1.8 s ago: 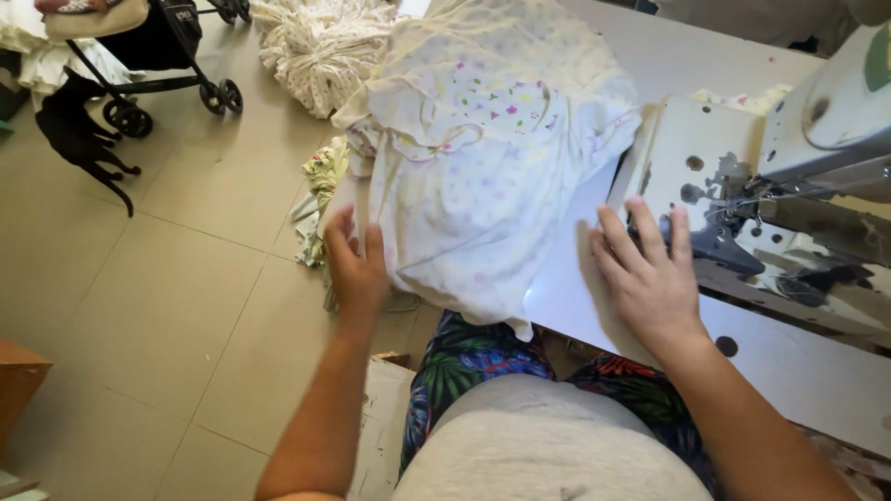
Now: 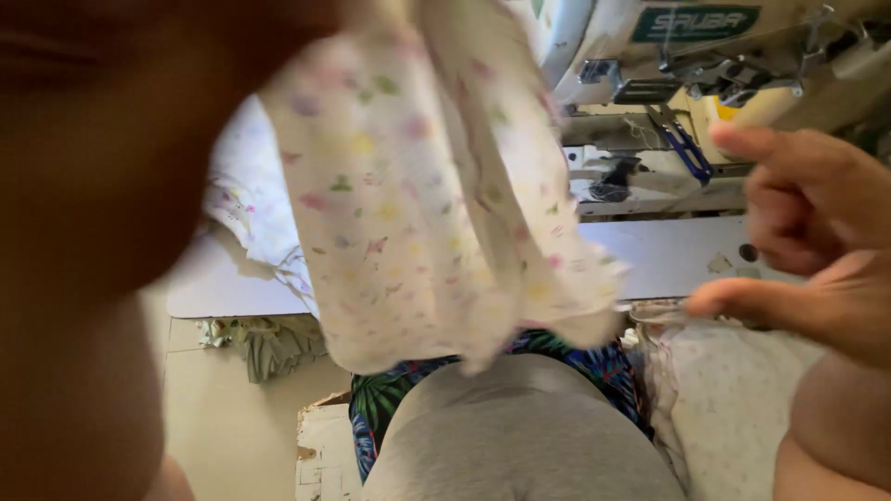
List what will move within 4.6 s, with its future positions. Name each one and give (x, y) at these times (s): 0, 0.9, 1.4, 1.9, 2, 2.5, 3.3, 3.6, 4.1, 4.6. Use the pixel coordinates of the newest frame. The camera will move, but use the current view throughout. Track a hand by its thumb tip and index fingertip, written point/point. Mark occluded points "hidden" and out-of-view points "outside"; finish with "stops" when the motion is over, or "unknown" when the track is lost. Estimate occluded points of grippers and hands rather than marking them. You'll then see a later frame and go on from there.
white floral baby garment: hidden outside (767, 319) stops
white floral baby garment: (253, 174) (253, 174) (253, 174) (253, 174) (230, 129) (252, 142) (393, 153) (443, 125) (435, 120) (428, 125)

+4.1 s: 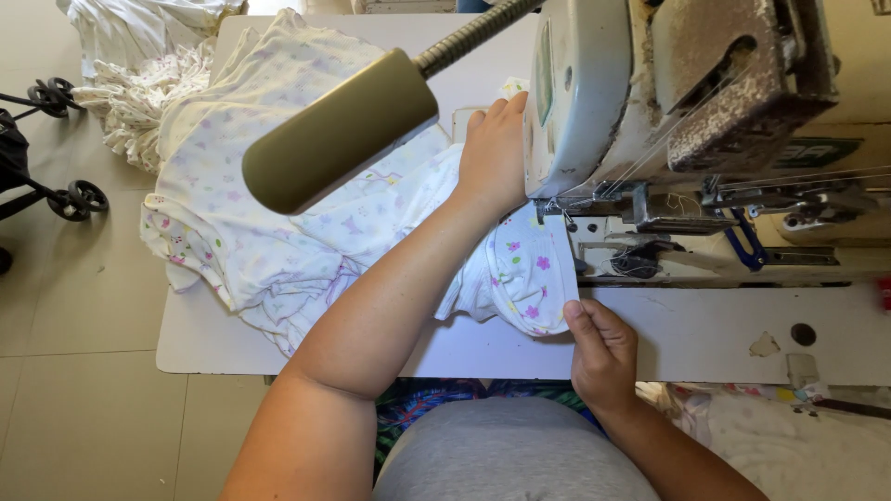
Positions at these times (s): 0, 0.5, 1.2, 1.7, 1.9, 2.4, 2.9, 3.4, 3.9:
white floral baby garment: (418, 216) (415, 215) (412, 214) (422, 198) (412, 203) (413, 226) (418, 221) (414, 216) (442, 224)
left hand: (560, 149)/(544, 136) (545, 144)/(541, 137) (542, 115)/(538, 108) (481, 282)/(462, 267) (466, 333)/(446, 318) (508, 253)/(496, 234) (509, 255)/(519, 212) (516, 218)/(521, 187) (486, 184)/(463, 182)
right hand: (573, 307)/(555, 313) (569, 309)/(548, 306) (558, 290)/(541, 288) (573, 272)/(565, 271) (537, 272)/(511, 262) (547, 350)/(541, 340) (553, 344)/(552, 330) (553, 312)/(550, 303) (548, 289)/(547, 277)

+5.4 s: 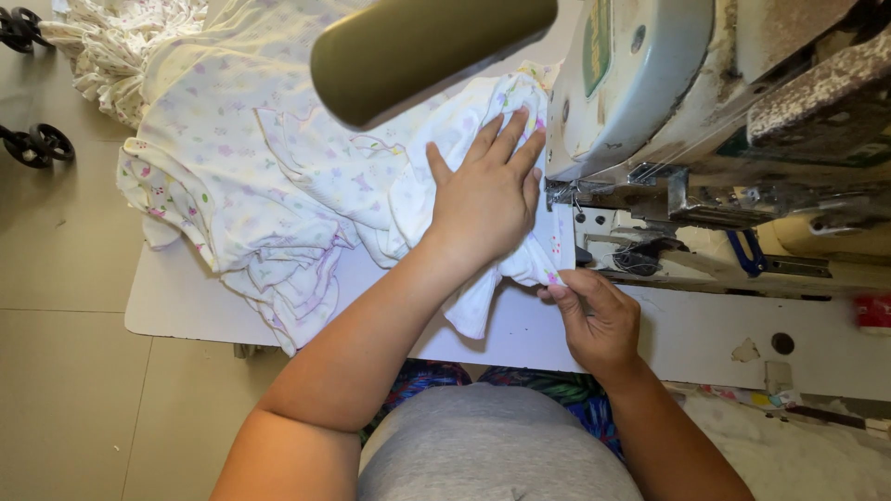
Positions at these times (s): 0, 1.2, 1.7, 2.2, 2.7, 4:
white floral baby garment: (418, 195) (425, 187) (418, 175) (444, 186) (424, 184) (418, 178)
left hand: (533, 170)/(542, 138) (533, 226)/(534, 181) (535, 171)/(542, 138) (528, 90)/(501, 105) (528, 243)/(515, 213) (537, 160)/(544, 125)
right hand: (552, 287)/(548, 279) (559, 336)/(556, 322) (557, 294)/(554, 282) (559, 259)/(553, 238) (549, 348)/(545, 329) (555, 281)/(551, 268)

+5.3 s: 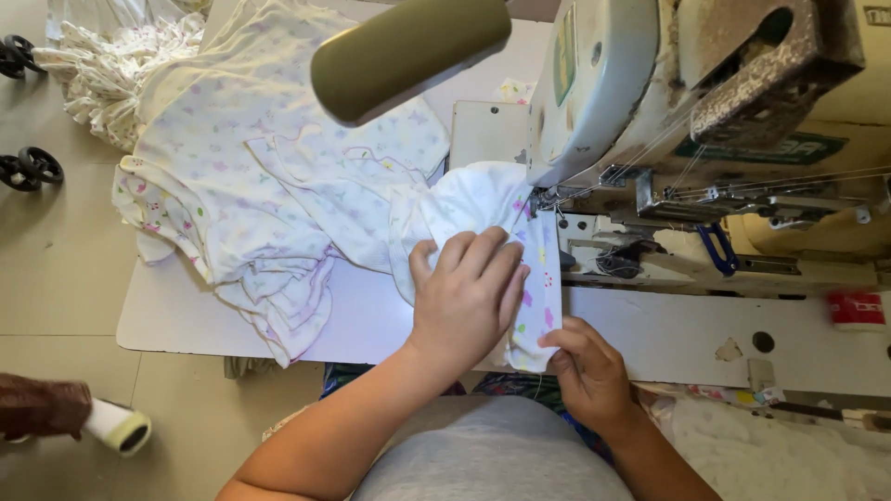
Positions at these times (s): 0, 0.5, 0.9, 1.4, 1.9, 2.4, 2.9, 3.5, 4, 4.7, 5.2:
white floral baby garment: (418, 216) (422, 211) (418, 199) (420, 194) (432, 203) (423, 212) (422, 224) (416, 221) (415, 220) (420, 222) (423, 222)
blue thread snips: (717, 248) (717, 248) (717, 248) (717, 248) (688, 271) (663, 291) (524, 322) (519, 322) (524, 321) (548, 311) (526, 329)
left hand: (522, 263)/(517, 250) (520, 246)/(516, 221) (525, 226)/(517, 198) (534, 247)/(529, 226) (483, 280)/(465, 266) (507, 289)/(487, 281) (458, 296)/(466, 301) (475, 302)/(479, 301) (476, 311)/(479, 313) (478, 316)/(480, 321) (502, 338)/(499, 341)
right hand: (555, 350)/(543, 341) (554, 328)/(543, 317) (558, 301)/(545, 293) (561, 272)/(546, 267) (702, 213)/(732, 223) (682, 296)/(676, 288) (519, 328)/(534, 310) (516, 330)/(529, 313) (522, 323)/(531, 313) (522, 312)/(522, 306) (523, 338)/(542, 322)

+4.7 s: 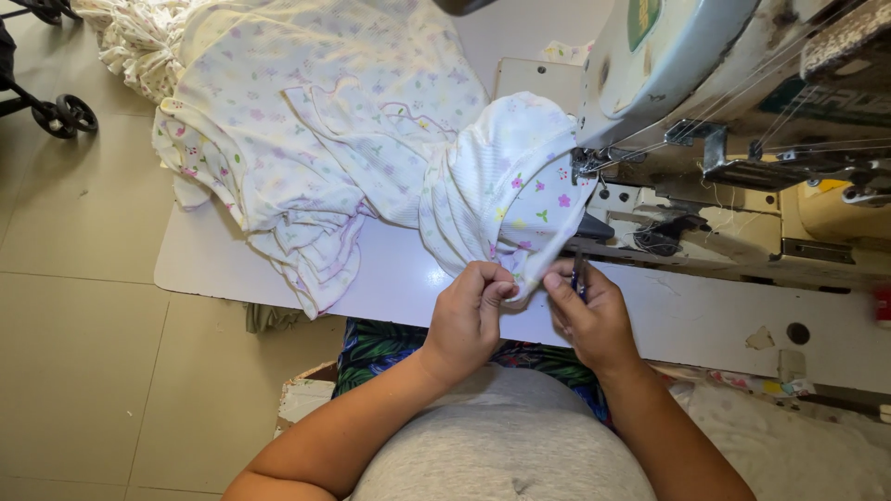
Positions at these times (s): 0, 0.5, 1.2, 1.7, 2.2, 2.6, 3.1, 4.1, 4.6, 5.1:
white floral baby garment: (452, 181) (456, 179) (448, 179) (464, 170) (464, 173) (459, 171) (454, 163) (454, 153) (462, 151) (487, 206)
blue thread snips: (578, 278) (556, 293) (678, 247) (780, 208) stops
left hand: (505, 279)/(507, 285) (528, 302)/(525, 305) (532, 312)/(510, 293) (542, 226)/(527, 217) (550, 217)/(547, 194) (548, 219)/(549, 183) (550, 195)/(553, 149) (563, 163)/(550, 153) (541, 231)/(530, 217) (439, 212)/(432, 203)
right hand: (548, 281)/(549, 275) (548, 305)/(569, 290) (771, 226)/(775, 195) (559, 324)/(556, 307) (558, 323)/(555, 311) (561, 330)/(563, 321) (561, 303)/(563, 289) (569, 266)/(566, 255) (560, 292)/(563, 283) (593, 305)/(589, 291)

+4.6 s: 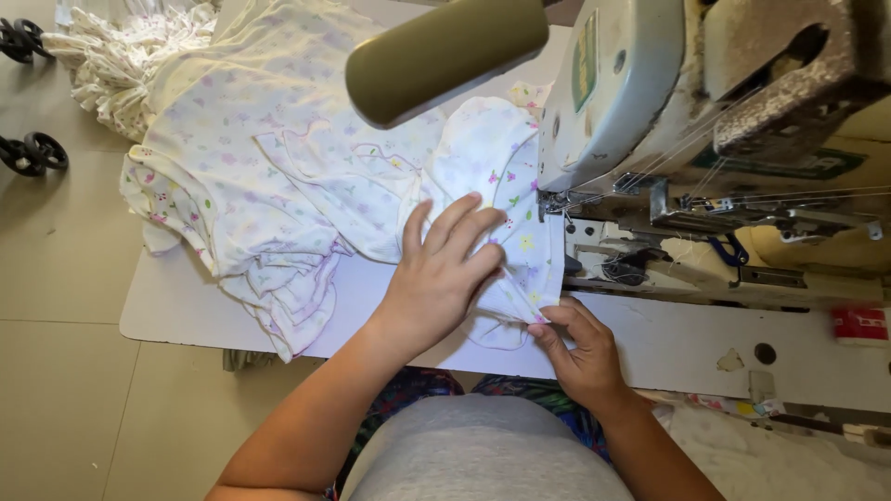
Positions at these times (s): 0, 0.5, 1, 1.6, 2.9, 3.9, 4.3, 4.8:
white floral baby garment: (432, 195) (457, 249) (428, 228) (426, 226) (428, 222) (430, 226) (429, 222) (428, 217)
left hand: (510, 274)/(499, 260) (410, 257)/(403, 248) (526, 261)/(522, 222) (522, 235)/(522, 190) (536, 275)/(523, 258) (520, 173)/(531, 169) (516, 168)/(531, 163) (517, 158)/(530, 154)
right hand: (535, 328)/(537, 318) (565, 342)/(560, 329) (539, 353)/(542, 342) (542, 335)/(546, 320) (546, 306)/(543, 301) (546, 313)/(546, 308) (544, 309)/(547, 304) (545, 302)/(547, 297)

